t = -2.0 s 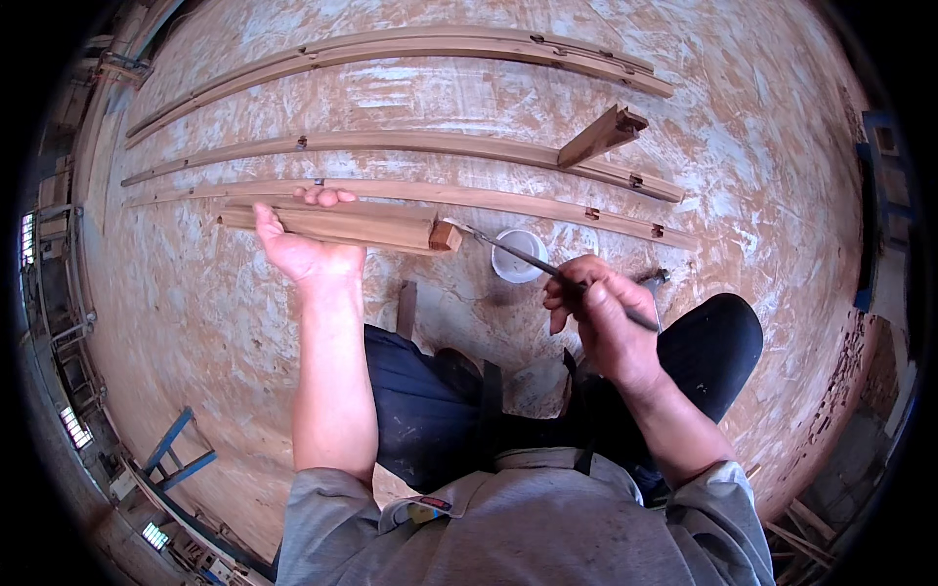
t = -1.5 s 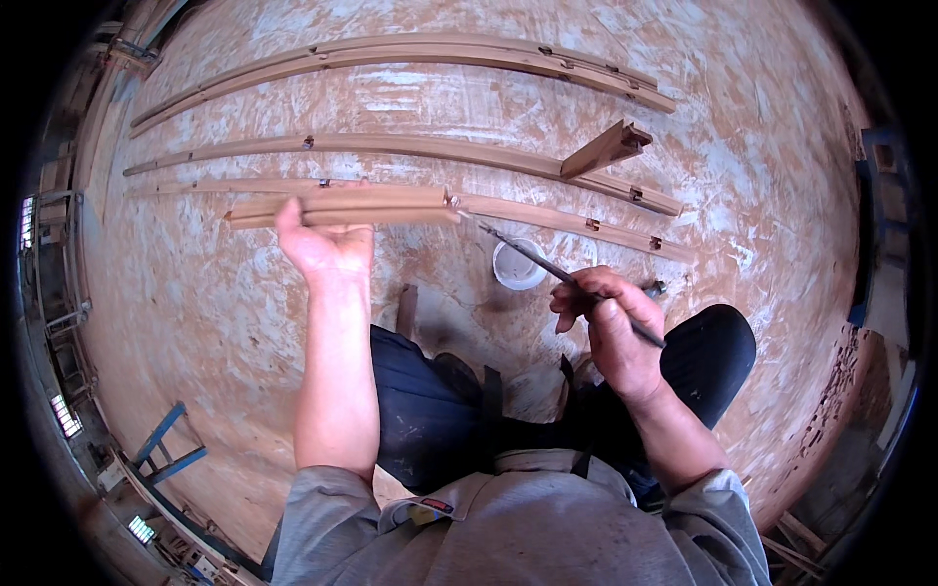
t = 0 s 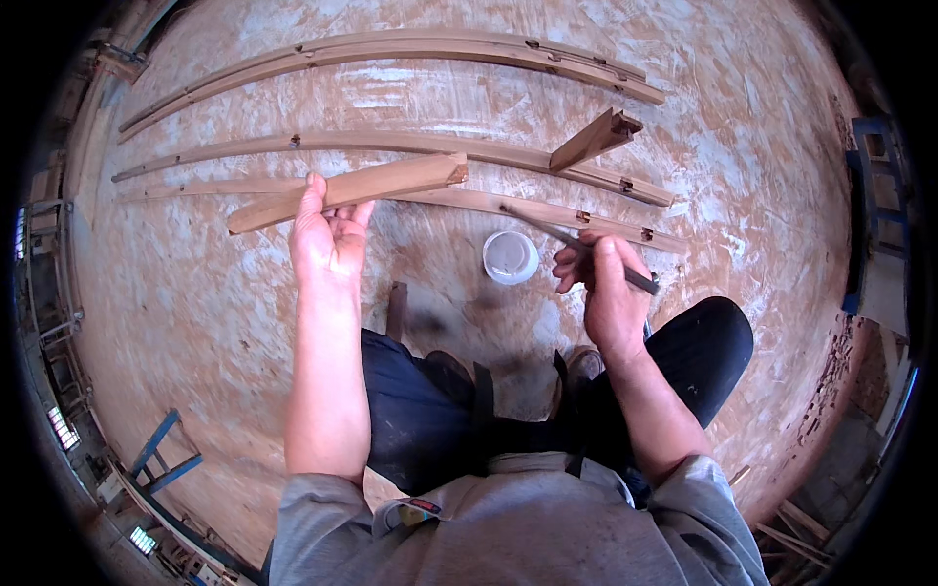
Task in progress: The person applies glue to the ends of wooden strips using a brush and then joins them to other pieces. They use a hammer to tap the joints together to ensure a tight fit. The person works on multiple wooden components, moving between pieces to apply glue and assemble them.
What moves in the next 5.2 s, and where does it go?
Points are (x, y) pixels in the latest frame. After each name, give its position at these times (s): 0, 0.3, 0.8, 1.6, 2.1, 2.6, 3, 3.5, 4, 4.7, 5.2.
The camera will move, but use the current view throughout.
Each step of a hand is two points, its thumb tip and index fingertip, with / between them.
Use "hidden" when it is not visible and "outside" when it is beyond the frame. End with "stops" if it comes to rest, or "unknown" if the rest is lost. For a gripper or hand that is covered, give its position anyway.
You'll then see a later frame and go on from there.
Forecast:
short grooved wooden strip: (349, 189) (353, 187) (351, 192) (367, 196) (366, 197) (366, 194) (368, 189) (367, 188) (366, 188) (353, 182) (343, 190)
thin dark glue brush: (577, 245) (529, 265) (561, 255) (585, 228) (565, 225) (588, 219) (568, 256) (544, 283) (556, 273) (565, 228) (580, 244)
left hand: (314, 178)/(323, 177) (317, 175)/(327, 174) (321, 164)/(330, 168) (331, 161)/(343, 164) (334, 159)/(343, 164) (335, 157)/(343, 164) (324, 174)/(336, 173) (321, 173)/(330, 172) (319, 174)/(330, 172) (320, 160)/(331, 162) (312, 163)/(319, 164)
right hand: (602, 238)/(575, 236) (520, 265)/(523, 261) (564, 243)/(557, 257) (644, 206)/(615, 219) (625, 197)/(593, 214) (636, 194)/(608, 210) (595, 280)/(577, 266) (543, 326)/(544, 299) (557, 318)/(557, 291) (583, 245)/(564, 233) (586, 237)/(568, 238)

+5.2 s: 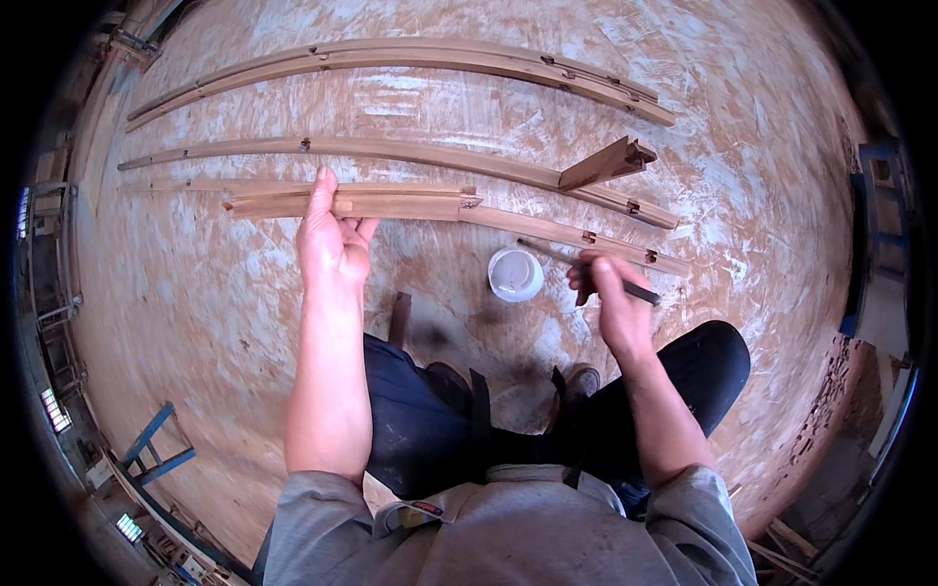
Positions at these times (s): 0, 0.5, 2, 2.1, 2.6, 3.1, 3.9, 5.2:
short grooved wooden strip: (353, 201) (366, 192) (372, 198) (365, 196) (356, 177) (374, 167) (557, 204) (723, 256)
thin dark glue brush: (586, 268) (539, 291) (550, 287) (547, 300) (535, 273) (544, 271) stops
left hand: (323, 173)/(330, 173) (334, 175)/(344, 171) (337, 175)/(350, 176) (334, 174)/(346, 173) (351, 177)/(352, 160) (367, 174)/(363, 139) (587, 240)/(565, 165) (727, 279)/(744, 239)
right hand: (592, 261)/(574, 260) (535, 290)/(534, 290) (555, 323)/(553, 301) (554, 331)/(551, 310) (560, 267)/(554, 267) (574, 278)/(566, 287) (629, 299)/(603, 293) (711, 277)/(733, 238)

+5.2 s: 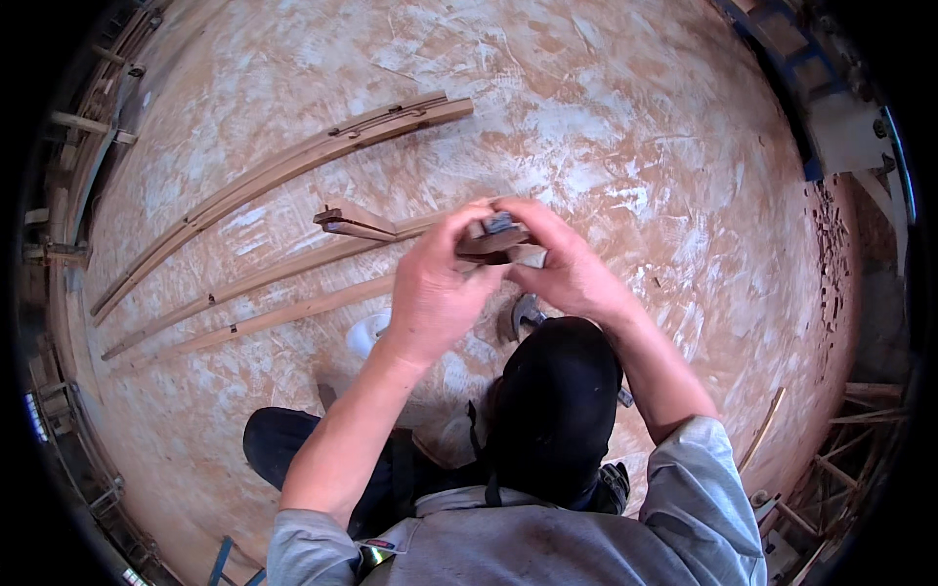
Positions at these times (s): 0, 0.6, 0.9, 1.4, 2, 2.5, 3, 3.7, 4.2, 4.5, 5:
short grooved wooden strip: (491, 237) (421, 193) (425, 197) (432, 197) (454, 191) (451, 174) (456, 166) (455, 166) (460, 168) (474, 164) (460, 186)
claw hammer: (528, 315) (562, 338) (563, 340) (563, 340) (566, 342) (595, 227) (533, 184) (537, 167) (624, 232) (607, 311) (578, 338)
left hand: (506, 259)/(491, 209) (424, 200)/(413, 170) (427, 201)/(414, 173) (439, 203)/(428, 174) (469, 204)/(460, 178) (468, 188)/(453, 158) (472, 181)/(460, 158) (469, 178)/(456, 159) (473, 183)/(456, 154) (485, 183)/(463, 145) (442, 258)/(407, 217)
right hand: (506, 261)/(501, 208) (562, 361)/(573, 339) (562, 360)/(573, 340) (564, 359)/(573, 340) (569, 360)/(579, 346) (592, 271)/(595, 240) (541, 209)/(544, 192) (539, 188)/(548, 189) (610, 255)/(623, 256) (609, 343)/(623, 347) (603, 329)/(613, 337)

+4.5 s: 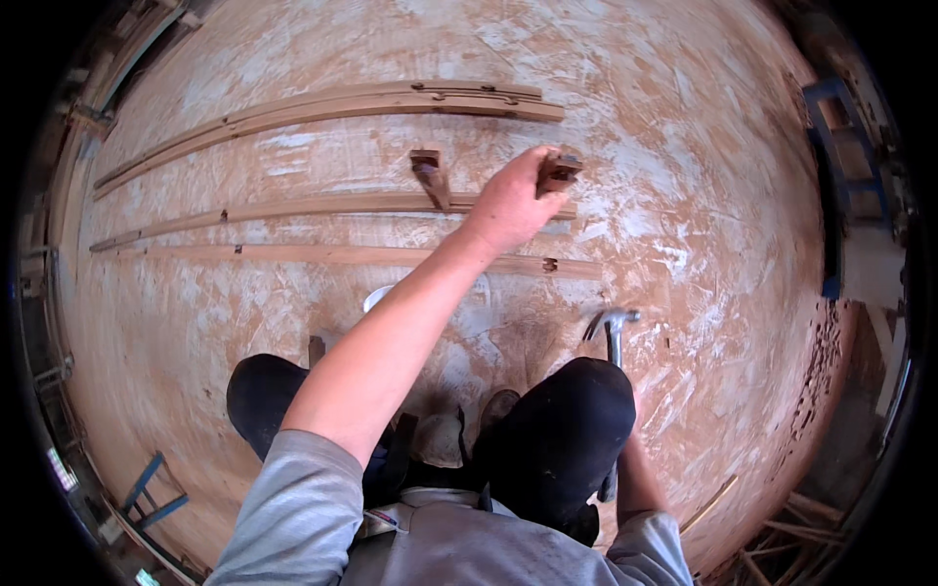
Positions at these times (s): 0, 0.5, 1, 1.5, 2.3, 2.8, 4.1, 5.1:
short grooved wooden strip: (557, 174) (538, 191) stops
claw hammer: (614, 352) (580, 369) stops
short grooved wooden strip: (317, 352) (317, 352) (317, 352) (317, 352) (324, 385) (324, 407) hidden hidden
left hand: (566, 198)/(556, 152) (520, 260)/(494, 206) (310, 460)/(269, 413) (337, 577)/(291, 536) (339, 431)/(321, 423) (336, 436)/(333, 424) unknown
right hand: (605, 382)/(615, 389) (601, 366)/(607, 376) (621, 300)/(613, 309) (535, 468)/(547, 439) outside/(534, 567) outside/(520, 572) (549, 575)/(583, 516) unknown

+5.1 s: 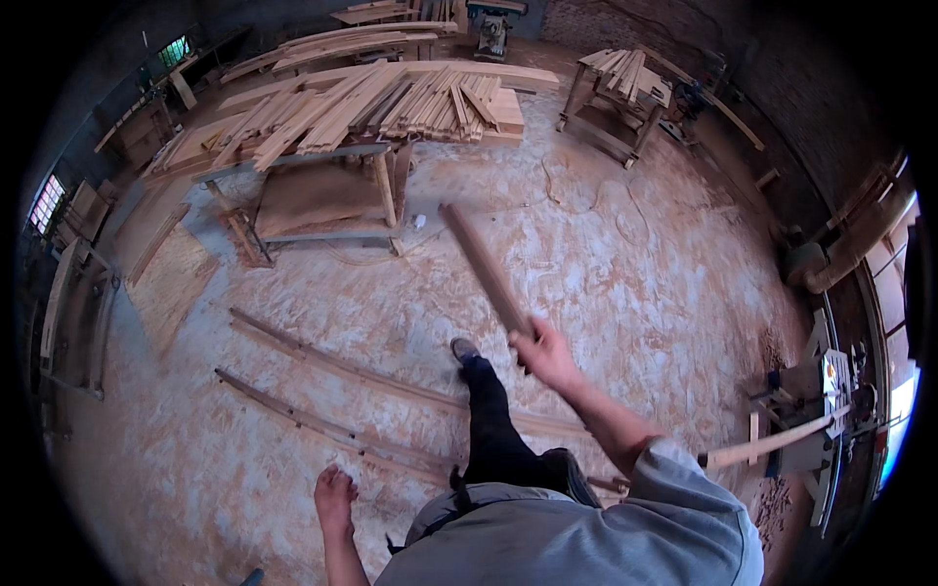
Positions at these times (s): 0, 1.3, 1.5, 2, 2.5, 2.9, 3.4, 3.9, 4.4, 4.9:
short grooved wooden strip: (488, 278) (489, 115) (481, 156) (403, 212) (307, 296) (238, 369) (194, 418) (143, 419) (120, 425) (114, 482)
left hand: (344, 477)/(337, 466) (369, 359)/(366, 365) (388, 375)/(385, 384) (409, 375)/(405, 387) (350, 516)/(349, 520) outside outside outside/(209, 583) outside/(217, 583) outside
right hand: (513, 335)/(516, 335) (497, 132)/(494, 143) (502, 139)/(501, 147) (450, 125)/(449, 129) (306, 260)/(313, 276) (225, 412)/(229, 409) (180, 450)/(182, 445) (137, 457)/(137, 446) (118, 458)/(117, 454) (116, 503)/(115, 498)

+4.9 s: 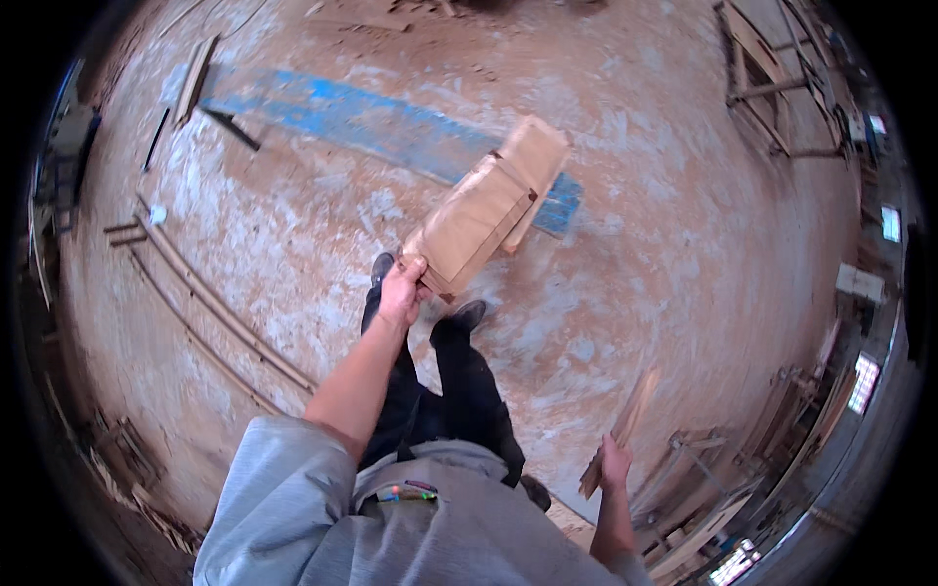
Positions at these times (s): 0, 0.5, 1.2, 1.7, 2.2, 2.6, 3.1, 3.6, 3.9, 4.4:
short grooved wooden strip: (620, 432) (531, 304) (216, 154) (60, 185) (46, 193) (57, 233) (97, 127) (113, 133) (113, 135) (112, 150)
rectangular wooden panel: (472, 223) (150, 267) (73, 295) (44, 257) (48, 220) (45, 240) (51, 232) (66, 234) stops
left hand: (419, 256)/(423, 250) (184, 327)/(190, 308) (110, 338)/(114, 332) (72, 296)/(76, 291) (73, 258)/(77, 259) (56, 248)/(58, 247) (67, 254)/(69, 259) (82, 255)/(83, 260) stops
right hand: (605, 434)/(606, 439) (519, 329)/(531, 333) (212, 178)/(228, 169) (60, 196)/(65, 200) (48, 207)/(52, 206) (56, 219)/(57, 218) (96, 133)/(99, 128) (110, 138)/(114, 133) (110, 140)/(114, 135) (108, 154)/(114, 147)

